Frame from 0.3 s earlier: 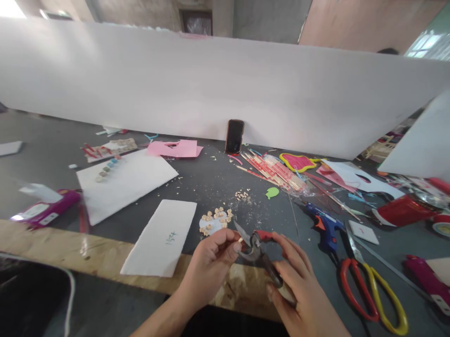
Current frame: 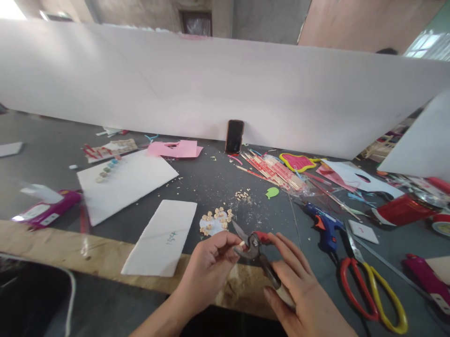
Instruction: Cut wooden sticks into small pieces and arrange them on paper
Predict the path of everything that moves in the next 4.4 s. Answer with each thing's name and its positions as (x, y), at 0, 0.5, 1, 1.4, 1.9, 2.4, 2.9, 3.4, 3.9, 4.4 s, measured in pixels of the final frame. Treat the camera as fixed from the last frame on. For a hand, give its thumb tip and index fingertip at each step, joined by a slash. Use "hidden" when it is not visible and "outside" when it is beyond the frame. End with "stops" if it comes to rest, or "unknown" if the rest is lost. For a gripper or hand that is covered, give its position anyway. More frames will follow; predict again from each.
red-handled pruning shears: (259, 253) (258, 255) (256, 256) (256, 256) (255, 256) (251, 258) (252, 257) (260, 257) (270, 261) (274, 261)
small wooden stick piece: (242, 244) (237, 248) (231, 245) (232, 242) (229, 244) (225, 246) (221, 243) (231, 247) (243, 249) (249, 250)
left hand: (240, 246)/(244, 252) (238, 248)/(239, 259) (232, 244)/(236, 256) (235, 241)/(238, 254) (232, 241)/(234, 257) (226, 246)/(228, 259) (223, 248)/(229, 258) (234, 247)/(238, 264) (248, 253)/(252, 265) (249, 251)/(252, 265)
right hand: (272, 286)/(266, 276) (275, 291)/(263, 276) (274, 288)/(254, 255) (272, 284)/(255, 264) (273, 291)/(254, 265) (273, 290)/(255, 265) (267, 290)/(252, 269) (271, 281)/(267, 253) (288, 287)/(276, 249) (293, 292)/(278, 245)

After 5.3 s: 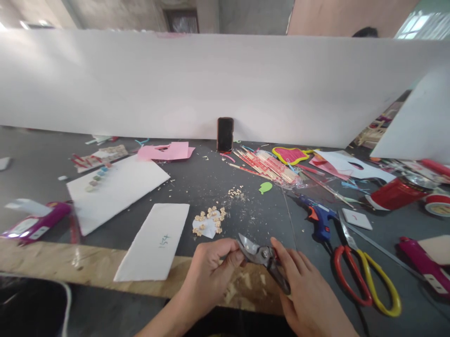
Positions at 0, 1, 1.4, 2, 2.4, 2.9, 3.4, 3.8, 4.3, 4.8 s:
left hand: (241, 248)/(244, 268) (236, 247)/(238, 263) (236, 247)/(239, 264) (237, 248)/(238, 266) (235, 248)/(238, 258) (233, 244)/(238, 256) (230, 245)/(236, 256) (231, 244)/(237, 252) (231, 245)/(236, 261) (235, 244)/(236, 265)
right hand: (290, 288)/(271, 239) (286, 286)/(269, 239) (285, 286)/(268, 246) (283, 286)/(265, 241) (279, 282)/(265, 245) (280, 283)/(263, 239) (277, 281)/(267, 242) (280, 283)/(262, 257) (280, 286)/(260, 255) (268, 277)/(265, 248)

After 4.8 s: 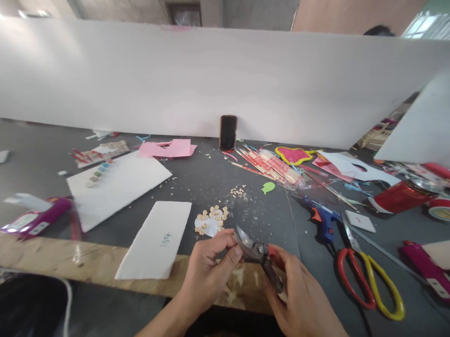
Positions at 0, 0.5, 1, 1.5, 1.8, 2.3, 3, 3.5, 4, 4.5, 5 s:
left hand: (241, 245)/(242, 266) (239, 246)/(241, 264) (240, 247)/(240, 267) (239, 245)/(241, 259) (239, 245)/(240, 265) (239, 248)/(241, 267) (241, 248)/(241, 272) (237, 244)/(239, 262) (238, 247)/(240, 269) (235, 246)/(239, 262) (240, 252)/(240, 279)
right hand: (272, 278)/(269, 249) (276, 281)/(265, 244) (280, 284)/(268, 238) (278, 284)/(266, 243) (279, 284)/(267, 240) (280, 287)/(264, 248) (280, 285)/(266, 242) (280, 282)/(267, 241) (278, 287)/(263, 246) (276, 283)/(266, 243) (280, 287)/(265, 244)

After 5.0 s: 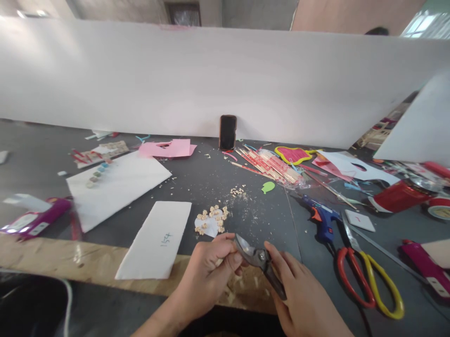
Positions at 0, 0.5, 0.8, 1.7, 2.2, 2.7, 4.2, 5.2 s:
red-handled pruning shears: (264, 260) (267, 257) (274, 240) (262, 204) (262, 204) (262, 204) (261, 210) (254, 219)
small wooden stick piece: (238, 251) (242, 245) (246, 249) (231, 212) (229, 205) (225, 217) (233, 201) (230, 205)
left hand: (240, 252)/(240, 279) (240, 245)/(246, 254) (245, 249)/(251, 257) (229, 209)/(232, 221) (228, 202)/(231, 214) (222, 215)/(228, 222) (231, 200)/(235, 208) (229, 205)/(235, 215)
right hand: (280, 287)/(265, 243) (281, 280)/(268, 248) (282, 260)/(277, 230) (249, 165)/(251, 162) (241, 178)/(242, 175) (252, 189)/(249, 192) (273, 243)/(263, 225) (270, 256)/(254, 231)

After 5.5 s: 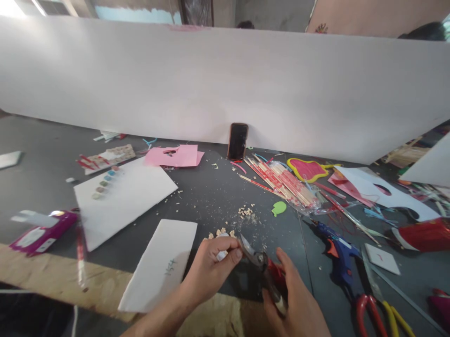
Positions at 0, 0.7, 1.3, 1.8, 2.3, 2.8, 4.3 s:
left hand: (240, 248)/(243, 264) (241, 254)/(249, 255) (240, 247)/(239, 265) (240, 248)/(241, 261) (240, 252)/(236, 271) (238, 253)/(232, 274) (239, 253)/(240, 265)
right hand: (271, 288)/(274, 254) (268, 284)/(263, 259) (270, 289)/(269, 250) (266, 295)/(262, 275) (267, 299)/(258, 270) (267, 299)/(256, 280) (268, 294)/(264, 266)

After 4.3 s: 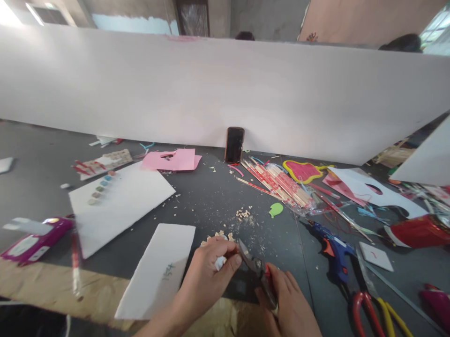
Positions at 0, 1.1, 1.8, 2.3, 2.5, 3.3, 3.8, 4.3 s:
small wooden stick piece: (238, 251) (240, 256) stops
left hand: (237, 255)/(238, 266) (235, 257)/(239, 273) (236, 258)/(235, 275) (237, 259)/(233, 278) (236, 258)/(233, 277) (234, 258)/(232, 281) (233, 259)/(231, 284) (234, 260)/(234, 274)
right hand: (267, 295)/(262, 267) (268, 307)/(257, 273) (261, 297)/(263, 262) (268, 297)/(263, 259) (264, 293)/(265, 261) (264, 300)/(255, 277) (264, 310)/(251, 287) (265, 299)/(253, 278)

